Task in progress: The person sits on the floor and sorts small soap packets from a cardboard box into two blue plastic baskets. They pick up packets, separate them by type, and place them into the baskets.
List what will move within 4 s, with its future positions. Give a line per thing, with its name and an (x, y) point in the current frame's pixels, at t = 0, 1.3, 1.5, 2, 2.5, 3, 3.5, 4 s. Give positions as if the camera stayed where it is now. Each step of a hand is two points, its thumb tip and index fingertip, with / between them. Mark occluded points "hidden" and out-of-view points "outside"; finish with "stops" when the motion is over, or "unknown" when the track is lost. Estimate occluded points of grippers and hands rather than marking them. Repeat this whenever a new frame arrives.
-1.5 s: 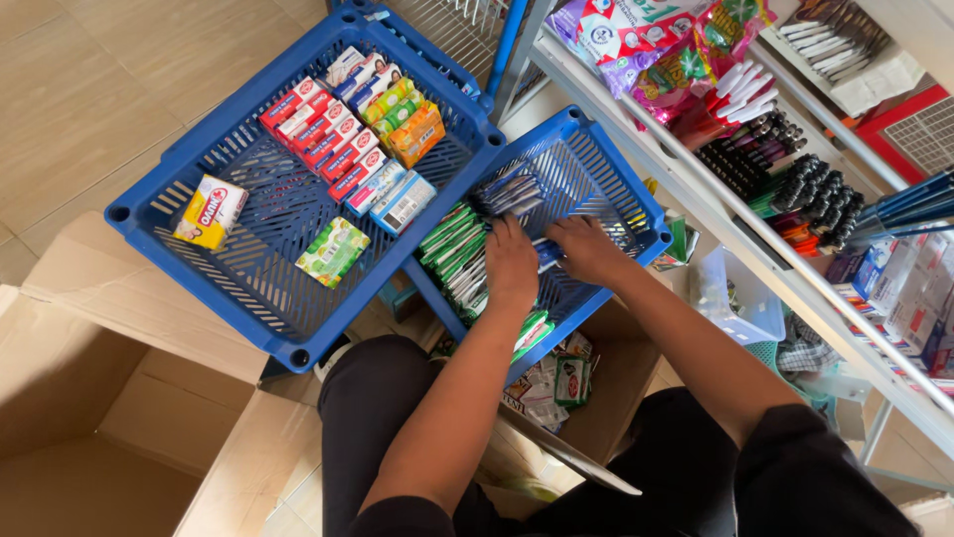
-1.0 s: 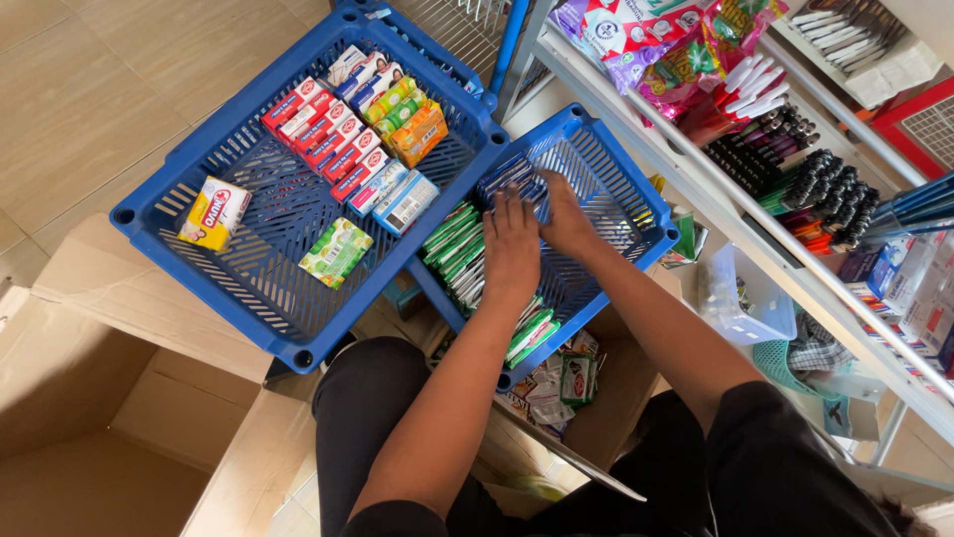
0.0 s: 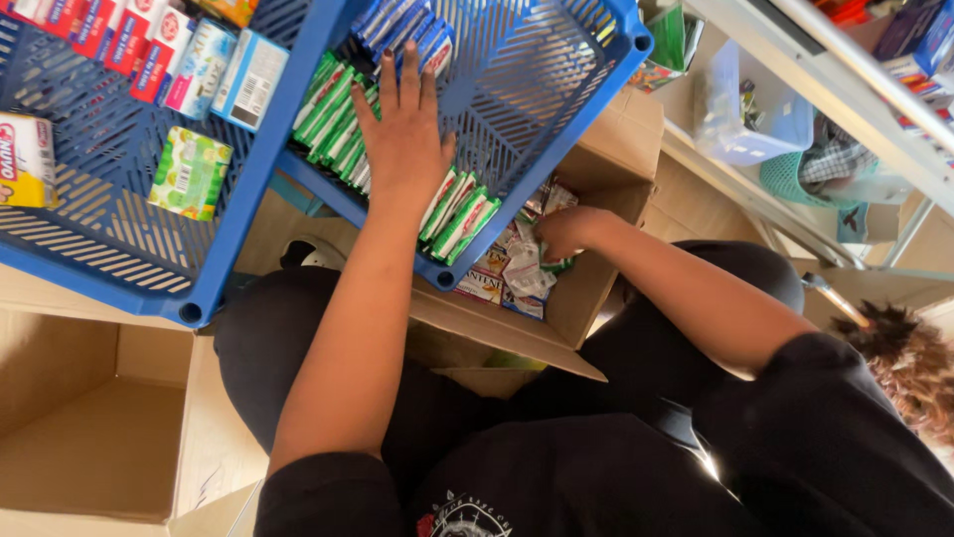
blue and white sachet strip: hidden hidden hidden (521, 288) (643, 223) (647, 157) (553, 161) (593, 136)
left hand: (451, 137)/(424, 72) (451, 136)/(424, 70) (449, 136)/(422, 70) (451, 137)/(423, 72) (488, 139)/(452, 62) (585, 243)/(585, 227) (528, 173)/(533, 161) (537, 194)/(540, 184)
right hand: (551, 262)/(547, 244) (511, 241)/(498, 227) (464, 283)/(466, 276) (488, 272)/(473, 259) (672, 209)/(636, 202) (717, 65)/(694, 43) (575, 125)/(566, 74) (656, 59)/(649, 56)

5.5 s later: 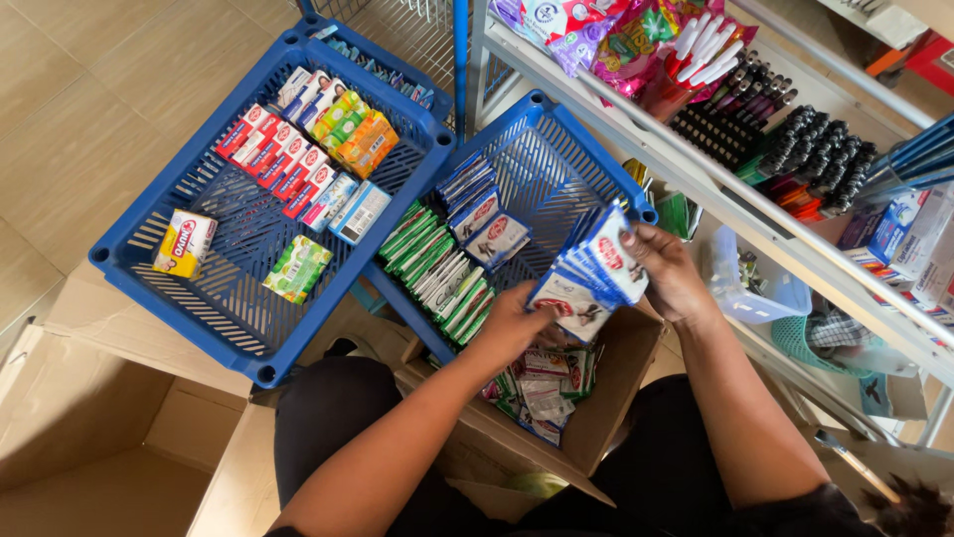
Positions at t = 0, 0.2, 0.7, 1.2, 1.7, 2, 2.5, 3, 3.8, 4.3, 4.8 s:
blue and white sachet strip: (593, 273) (556, 284) (561, 271) (554, 313) (585, 271) (556, 269) (518, 264) (504, 220) (489, 211) (490, 218) (485, 235)
left hand: (554, 312)/(560, 292) (542, 293)/(529, 264) (520, 266)/(538, 267) (549, 332)/(540, 306) (482, 234)/(475, 199) (483, 244)/(470, 205) (469, 247)/(468, 230) (466, 237)/(462, 220) (481, 240)/(462, 203) (478, 245)/(463, 194) (491, 246)/(466, 196)
right hand: (627, 240)/(611, 236) (572, 280)/(557, 273) (576, 258)/(562, 252) (559, 337)/(542, 291) (595, 283)/(593, 253) (575, 280)/(563, 252) (530, 263)/(525, 248) (521, 221)/(517, 210) (494, 220)/(513, 172) (494, 240)/(511, 174) (571, 296)/(560, 253)

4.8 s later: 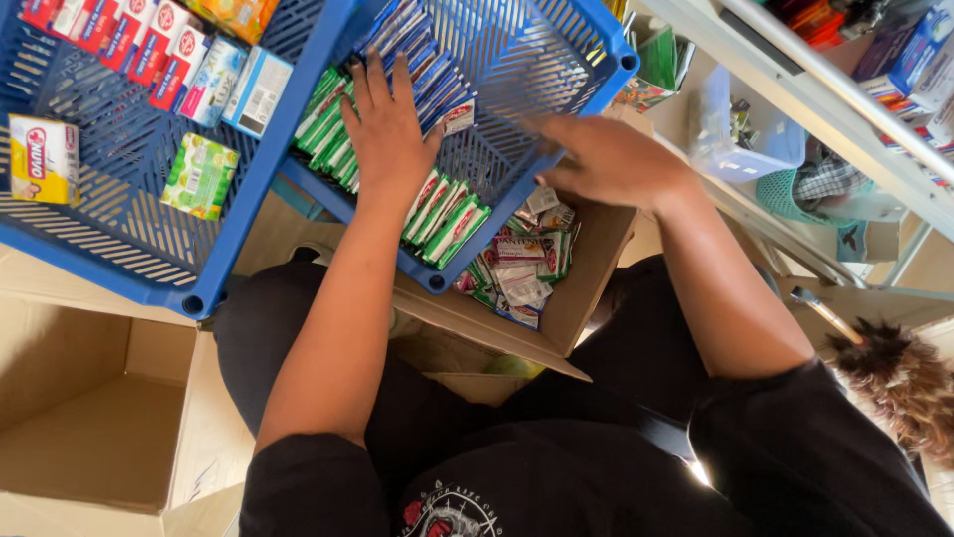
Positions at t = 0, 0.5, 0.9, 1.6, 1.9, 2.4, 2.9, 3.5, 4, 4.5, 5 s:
green and white sachet stack: hidden hidden hidden (511, 301) (561, 234) (526, 184) (488, 142) (499, 138) (490, 134) (499, 160) (522, 173)
left hand: (443, 126)/(399, 56) (437, 204)/(410, 154) (424, 200)/(397, 155) (457, 194)/(431, 150) (489, 187)/(504, 167) (451, 176)/(439, 133) (433, 167)/(463, 128) (470, 188)/(466, 138) (420, 169)/(425, 115) (514, 228)/(476, 147) (480, 192)/(441, 146)
right hand: (547, 184)/(531, 129) (503, 276)/(480, 263) (500, 254)/(482, 243) (525, 303)/(502, 286) (618, 244)/(565, 184) (551, 172)/(552, 119) (541, 162)/(552, 103) (565, 148)/(535, 116) (567, 164)/(546, 124) (520, 192)/(567, 78) (527, 196)/(528, 152)

